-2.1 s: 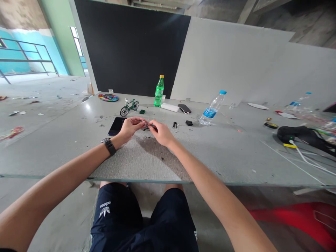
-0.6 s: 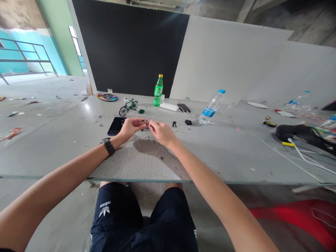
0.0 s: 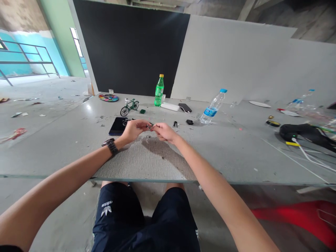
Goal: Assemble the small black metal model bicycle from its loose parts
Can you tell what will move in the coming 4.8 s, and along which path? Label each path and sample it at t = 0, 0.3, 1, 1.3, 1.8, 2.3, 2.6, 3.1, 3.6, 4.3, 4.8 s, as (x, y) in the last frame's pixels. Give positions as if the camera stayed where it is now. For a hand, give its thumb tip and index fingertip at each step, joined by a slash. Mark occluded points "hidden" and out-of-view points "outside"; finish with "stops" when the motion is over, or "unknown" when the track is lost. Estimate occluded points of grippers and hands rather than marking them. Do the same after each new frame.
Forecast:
left hand: (150, 128)/(151, 125) (149, 125)/(147, 121) (148, 124)/(146, 119) (149, 125)/(147, 121) (148, 126)/(148, 124) (148, 126)/(147, 123) (147, 125)/(147, 123) (145, 122)/(148, 120) (148, 128)/(147, 118) (141, 124)/(140, 126) (142, 127)/(140, 126)
right hand: (150, 127)/(152, 131) (150, 127)/(149, 129) (152, 125)/(152, 127) (151, 126)/(151, 129) (150, 125)/(151, 129) (149, 125)/(153, 128) (148, 125)/(153, 128) (154, 123)/(156, 126) (151, 124)/(150, 123) (152, 126)/(151, 129) (149, 128)/(148, 130)

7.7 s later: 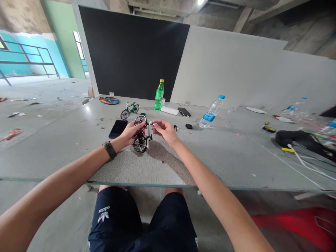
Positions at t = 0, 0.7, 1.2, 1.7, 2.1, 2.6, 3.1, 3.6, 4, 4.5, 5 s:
black model bicycle: (142, 134) (141, 136) (141, 137) (142, 134) (142, 133) (143, 134) (142, 132) (142, 132) (143, 132) (143, 128) (146, 122)
left hand: (147, 122)/(145, 124) (149, 127)/(146, 128) (150, 128)/(147, 128) (149, 125)/(146, 126) (148, 126)/(145, 123) (149, 126)/(145, 124) (148, 124)/(142, 123) (148, 124)/(142, 123) (148, 124)/(142, 123) (141, 117)/(137, 118) (140, 118)/(137, 118)
right hand: (154, 124)/(152, 123) (153, 126)/(153, 125) (152, 128)/(149, 124) (154, 127)/(149, 123) (155, 126)/(148, 123) (154, 126)/(149, 125) (154, 125)/(153, 124) (154, 127)/(153, 124) (154, 126)/(152, 124) (153, 126)/(153, 123) (157, 122)/(159, 119)

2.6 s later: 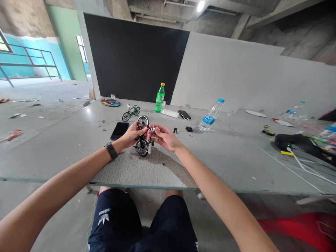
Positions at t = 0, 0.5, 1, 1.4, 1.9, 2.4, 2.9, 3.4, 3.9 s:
black model bicycle: (144, 137) (144, 134) (143, 134) (144, 135) (144, 131) (147, 124) (150, 129) stops
left hand: (150, 128)/(146, 127) (149, 127)/(143, 126) (149, 127)/(143, 125) (149, 127)/(144, 126) (142, 120)/(138, 121) (141, 120)/(138, 121) (143, 130)/(142, 125) (143, 126)/(143, 127) (143, 126)/(143, 128)
right hand: (155, 128)/(150, 127) (155, 128)/(154, 126) (155, 129)/(154, 127) (155, 128)/(153, 127) (154, 128)/(154, 126) (158, 124)/(160, 122) (160, 128)/(159, 126) (157, 132)/(159, 127) (155, 139)/(157, 130)

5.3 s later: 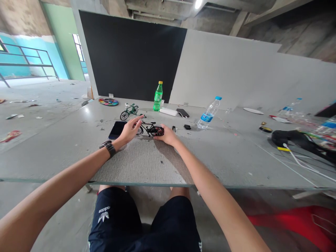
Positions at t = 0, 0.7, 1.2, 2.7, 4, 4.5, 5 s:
left hand: (141, 121)/(143, 116) (141, 121)/(143, 124) (141, 122)/(140, 129) (142, 124)/(141, 128) (142, 124)/(141, 129) (142, 125)/(142, 123) (144, 125)/(141, 122)
right hand: (153, 139)/(158, 131) (155, 133)/(155, 127) (152, 135)/(155, 126) (148, 136)/(145, 134) (168, 118)/(166, 121) (184, 128)/(186, 127) (182, 128)/(181, 125)

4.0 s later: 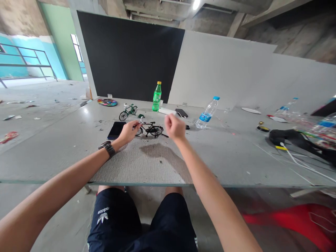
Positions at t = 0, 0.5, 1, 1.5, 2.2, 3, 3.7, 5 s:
small black bicycle basket: (187, 127) (185, 127) (181, 127) (171, 126) (148, 131) stops
left hand: (141, 124)/(140, 129) (141, 125)/(141, 123) (143, 126)/(140, 122) (138, 126)/(138, 124) (148, 135)/(149, 125) (147, 134)/(147, 126) stops
right hand: (167, 117)/(165, 121) (183, 127)/(185, 127) (181, 128)/(180, 125) (166, 127)/(166, 123) (149, 136)/(147, 124) (164, 135)/(162, 133) (173, 135)/(174, 135) (172, 135)/(169, 135)

